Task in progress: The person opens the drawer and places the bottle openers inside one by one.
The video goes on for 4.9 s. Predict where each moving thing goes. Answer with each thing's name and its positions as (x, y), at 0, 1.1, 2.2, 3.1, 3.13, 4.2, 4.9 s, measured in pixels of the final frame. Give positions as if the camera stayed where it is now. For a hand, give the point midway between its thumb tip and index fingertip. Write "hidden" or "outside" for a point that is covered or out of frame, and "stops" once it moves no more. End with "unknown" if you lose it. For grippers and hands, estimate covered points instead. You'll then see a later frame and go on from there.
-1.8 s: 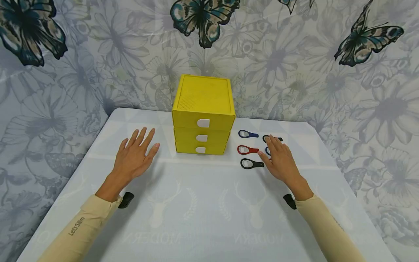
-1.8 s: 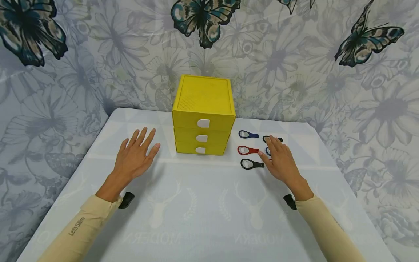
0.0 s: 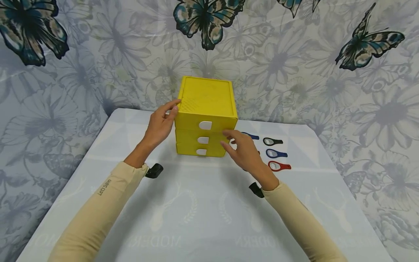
yellow plastic drawer with white handle: (206, 123) (205, 124) (205, 133) (205, 142) stops
right hand: (221, 138) (209, 128) (210, 141) (209, 157) (209, 158) (232, 167) (247, 168)

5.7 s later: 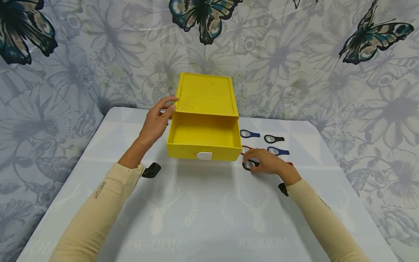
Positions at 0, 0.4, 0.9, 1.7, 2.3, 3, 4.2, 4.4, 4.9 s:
black bottle opener: (252, 164) (252, 165) (251, 163) (253, 151) (257, 141) (256, 129) (210, 127) (203, 129) (190, 135)
right hand: (246, 167) (246, 168) (246, 167) (249, 154) (252, 145) (250, 134) (203, 132) (195, 135) (183, 140)

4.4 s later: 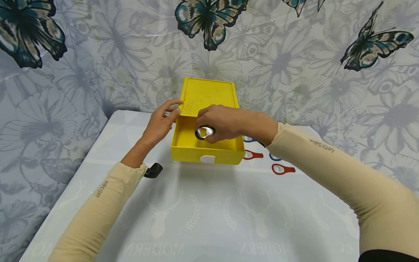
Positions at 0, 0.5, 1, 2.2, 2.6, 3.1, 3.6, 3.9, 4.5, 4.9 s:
black bottle opener: (207, 132) (194, 139) (193, 143) stops
right hand: (199, 138) (187, 143) (183, 141) (214, 130) (225, 129) (248, 127) (263, 145) (268, 154) (272, 167) (274, 173)

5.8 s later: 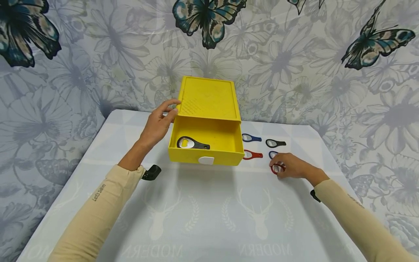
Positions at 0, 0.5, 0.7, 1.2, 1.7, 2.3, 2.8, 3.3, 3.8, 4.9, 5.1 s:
red bottle opener: (280, 169) (276, 163) (275, 158) (274, 151) (273, 143) (258, 131) (241, 126) (221, 129) (214, 136) stops
right hand: (274, 172) (271, 165) (271, 161) (268, 155) (266, 145) (253, 134) (234, 130) (216, 133) (207, 143) (221, 160) (219, 170)

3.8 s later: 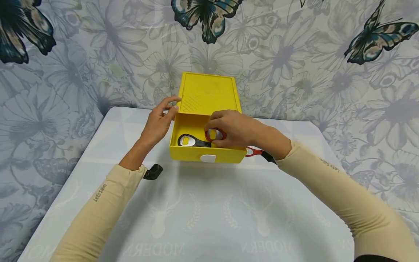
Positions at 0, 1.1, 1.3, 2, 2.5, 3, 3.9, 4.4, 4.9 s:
yellow plastic drawer with white handle: (208, 146) (208, 146) (208, 146) (207, 144) (207, 135) (207, 128) (208, 122) stops
right hand: (209, 140) (224, 158) (222, 168) (212, 162) (212, 148) (212, 135) (213, 130) (213, 140) (209, 142)

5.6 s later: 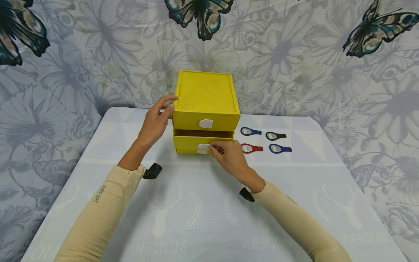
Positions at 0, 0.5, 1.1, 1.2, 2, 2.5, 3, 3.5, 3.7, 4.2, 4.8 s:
yellow plastic drawer with white handle: (204, 143) (203, 148) (202, 158) stops
right hand: (209, 148) (207, 159) (207, 173) (207, 175) (215, 178) (238, 159) (247, 153) stops

